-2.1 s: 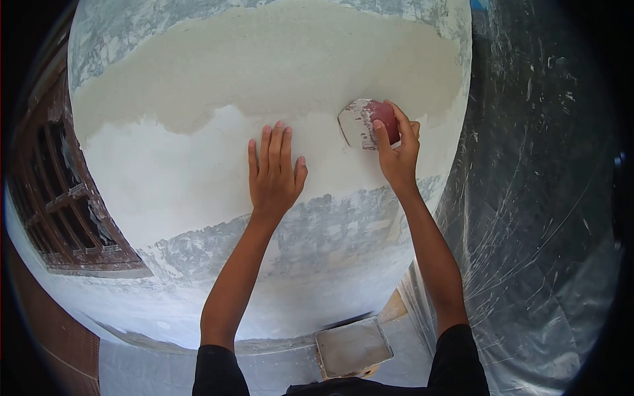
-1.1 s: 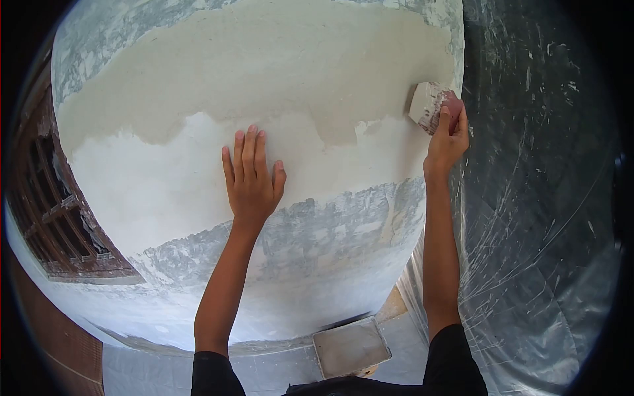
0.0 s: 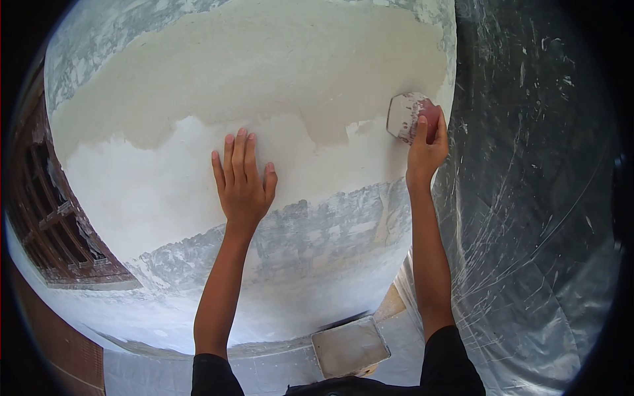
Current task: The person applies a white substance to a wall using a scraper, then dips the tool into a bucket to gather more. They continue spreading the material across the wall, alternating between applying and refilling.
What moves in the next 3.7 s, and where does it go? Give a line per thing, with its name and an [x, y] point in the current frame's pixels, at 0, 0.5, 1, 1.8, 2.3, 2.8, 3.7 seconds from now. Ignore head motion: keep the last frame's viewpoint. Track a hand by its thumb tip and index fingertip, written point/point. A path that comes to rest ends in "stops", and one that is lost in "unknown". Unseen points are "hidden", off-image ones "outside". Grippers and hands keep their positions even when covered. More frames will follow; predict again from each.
red plaster-coated scraper: [412, 117] [411, 120] [407, 115] [362, 130] [365, 128] [368, 115] [353, 125]
right hand: [417, 117]/[432, 104] [418, 119]/[430, 107] [415, 115]/[429, 101] [378, 124]/[393, 104] [379, 125]/[393, 106] [379, 115]/[391, 96] [371, 120]/[382, 100]

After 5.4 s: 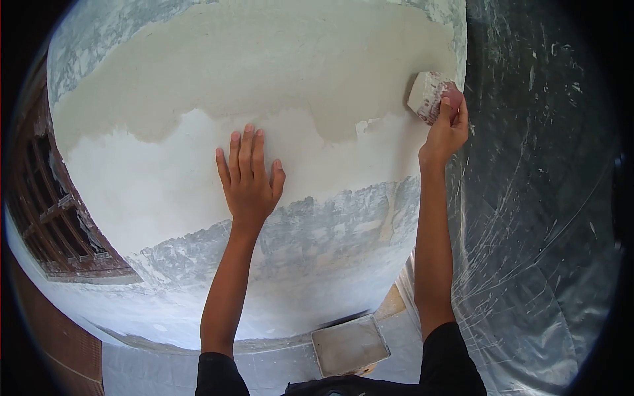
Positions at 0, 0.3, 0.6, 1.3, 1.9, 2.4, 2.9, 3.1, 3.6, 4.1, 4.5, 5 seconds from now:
red plaster-coated scraper: [434, 97] [389, 111] [404, 119] [411, 112] [399, 120] [433, 114] [452, 113] [422, 110] [421, 120] [440, 143] [408, 208] [373, 296]
right hand: [438, 96]/[448, 88] [394, 113]/[407, 96] [417, 118]/[429, 104] [421, 114]/[431, 101] [411, 121]/[422, 108] [442, 113]/[450, 105] [458, 110]/[463, 104] [435, 112]/[441, 99] [430, 121]/[439, 108] [452, 144]/[456, 139] [418, 206]/[420, 198] [380, 291]/[380, 286]

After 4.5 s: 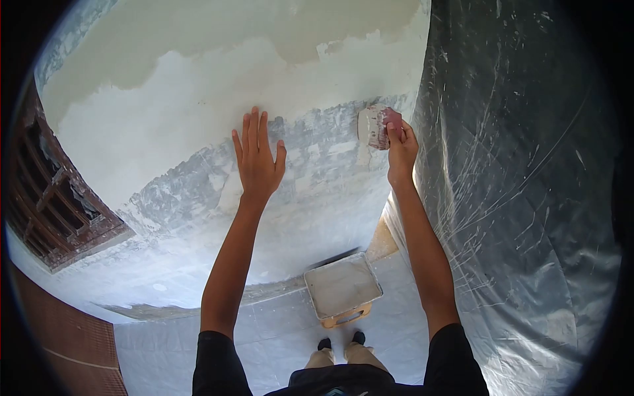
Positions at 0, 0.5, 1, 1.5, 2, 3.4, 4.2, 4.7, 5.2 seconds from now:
red plaster-coated scraper: [380, 128] [358, 226] [365, 280] [361, 273] [370, 290] [368, 289] [379, 288] [364, 270] [368, 185]
left hand: [276, 141]/[264, 114] [309, 236]/[306, 222] [316, 298]/[313, 291] [317, 309]/[310, 304] [318, 312]/[311, 306] [316, 313]/[310, 309] [314, 314]/[307, 308] [302, 283]/[294, 273] [282, 204]/[270, 186]
right hand: [390, 124]/[392, 118] [365, 221]/[365, 217] [368, 278]/[368, 274] [366, 276]/[364, 272] [375, 290]/[372, 287] [372, 286]/[366, 285] [379, 282]/[374, 280] [368, 267]/[363, 264] [382, 194]/[377, 186]

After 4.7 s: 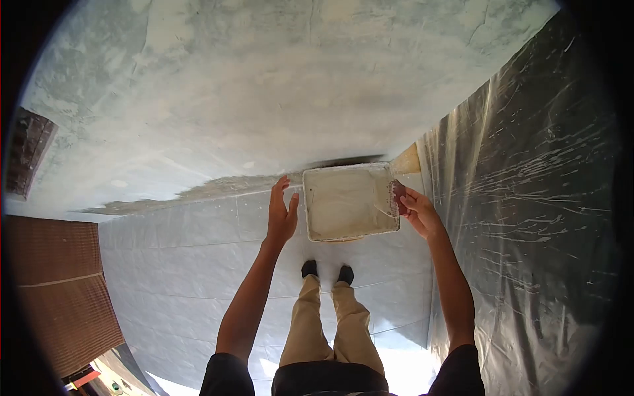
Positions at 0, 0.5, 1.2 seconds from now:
red plaster-coated scraper: [394, 198] [496, 56] hidden
left hand: [295, 194]/[286, 177] [274, 19]/outside unknown
right hand: [403, 196]/[395, 188] [522, 89]/[508, 70] unknown

